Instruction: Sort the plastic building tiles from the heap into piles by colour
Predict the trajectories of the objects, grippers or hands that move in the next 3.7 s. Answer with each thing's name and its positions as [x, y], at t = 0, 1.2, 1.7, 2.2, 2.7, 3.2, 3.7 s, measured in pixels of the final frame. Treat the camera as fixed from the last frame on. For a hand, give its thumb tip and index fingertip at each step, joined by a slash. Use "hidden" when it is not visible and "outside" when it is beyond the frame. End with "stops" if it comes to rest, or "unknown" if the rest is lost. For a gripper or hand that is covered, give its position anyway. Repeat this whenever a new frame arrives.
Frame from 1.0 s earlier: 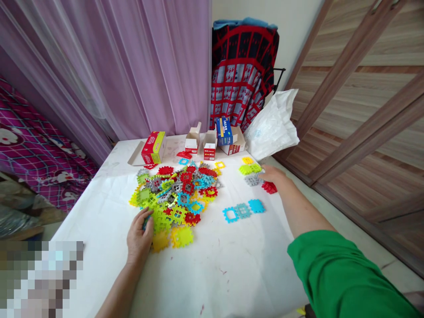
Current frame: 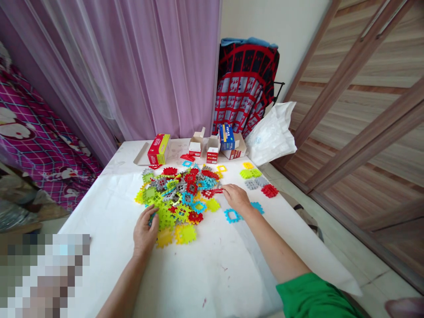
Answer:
red square frame tile: [217, 191] [234, 189] [275, 187] [272, 187] stops
red square frame tile: [191, 188] [191, 188] [191, 188] [191, 188] [191, 188] [193, 190] [211, 186]
right hand: [224, 191]/[220, 189] [233, 194]/[237, 185] [272, 191]/[275, 183] [271, 192]/[274, 185] [230, 190]/[226, 186] [190, 197]/[191, 190] [213, 189]/[212, 189]

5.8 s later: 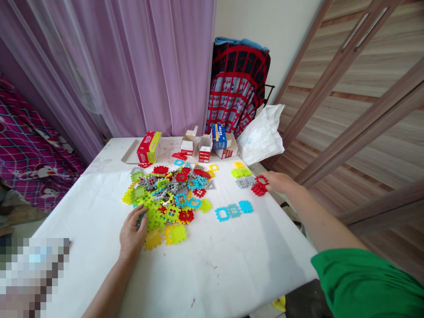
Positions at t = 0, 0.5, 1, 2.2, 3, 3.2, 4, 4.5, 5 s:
red square frame tile: [262, 180] [263, 185] [259, 189] stops
lime green square tile: [205, 205] [205, 205] [205, 205] [216, 197] [230, 185] [237, 173] stops
left hand: [145, 215]/[148, 210] [146, 215]/[148, 210] [146, 215]/[148, 210] [145, 216]/[148, 211] [146, 216]/[149, 211] [146, 216]/[149, 211] [146, 215]/[149, 211] [166, 241]/[157, 215] [155, 222]/[151, 207]
right hand: [267, 187]/[260, 179] [267, 189]/[261, 185] [258, 189]/[250, 182] [217, 202]/[215, 194] [231, 189]/[234, 177] [239, 178]/[245, 169] [235, 177]/[235, 173] [177, 246]/[173, 218] [190, 206]/[186, 200]

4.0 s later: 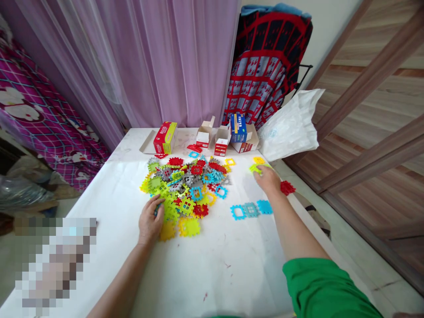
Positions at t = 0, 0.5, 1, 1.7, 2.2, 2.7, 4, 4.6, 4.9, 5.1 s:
red four-pane window tile: [201, 210] [197, 209] [198, 207] [196, 208] [194, 214] [189, 227] [190, 221] [187, 220] stops
left hand: [161, 206]/[164, 202] [179, 232]/[171, 206] [169, 213]/[166, 198] [163, 217]/[163, 207] [175, 223]/[178, 213] [187, 233]/[187, 213] [182, 226]/[183, 222] [178, 224]/[177, 228] stops
right hand: [253, 173]/[254, 169] [190, 238]/[187, 211] [204, 200]/[200, 194] [198, 207]/[197, 201] [199, 207]/[193, 205] [194, 213]/[188, 213] [197, 217]/[193, 211] [189, 228]/[190, 210] stops

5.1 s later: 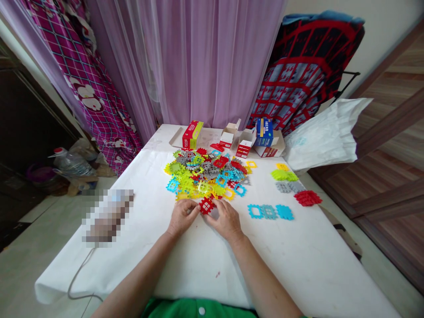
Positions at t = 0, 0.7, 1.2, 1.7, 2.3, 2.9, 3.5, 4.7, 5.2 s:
red four-pane window tile: [207, 206] [302, 188] [315, 194] [310, 195] [308, 193] stops
blue square frame tile: [240, 189] [240, 189] [240, 189] [240, 189] [240, 189] [240, 189] [239, 190] [236, 201] [254, 190]
right hand: [206, 212]/[211, 201] [296, 195]/[301, 195] [314, 197]/[320, 200] [307, 196]/[320, 191] [300, 194]/[309, 192] [298, 189]/[300, 184] [241, 196]/[238, 194] [240, 208]/[238, 193] [267, 198]/[255, 189]

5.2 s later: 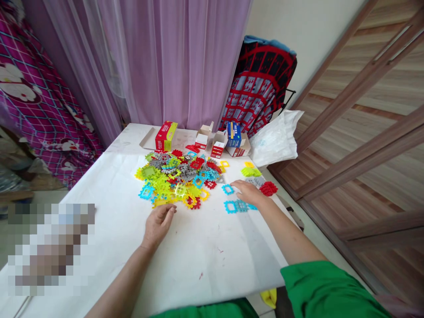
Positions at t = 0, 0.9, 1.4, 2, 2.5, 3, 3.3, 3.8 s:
blue square frame tile: [228, 189] [231, 204] [232, 205] stops
blue arch frame tile: [198, 182] [198, 182] [198, 182] [198, 182] [198, 179] [180, 205] [179, 207] [180, 211]
right hand: [239, 194]/[229, 188] [238, 211]/[232, 202] [238, 212]/[231, 205] [211, 190]/[208, 187] [194, 186]/[196, 175] [179, 198]/[184, 205] [188, 200]/[187, 203] [182, 218]/[178, 205]

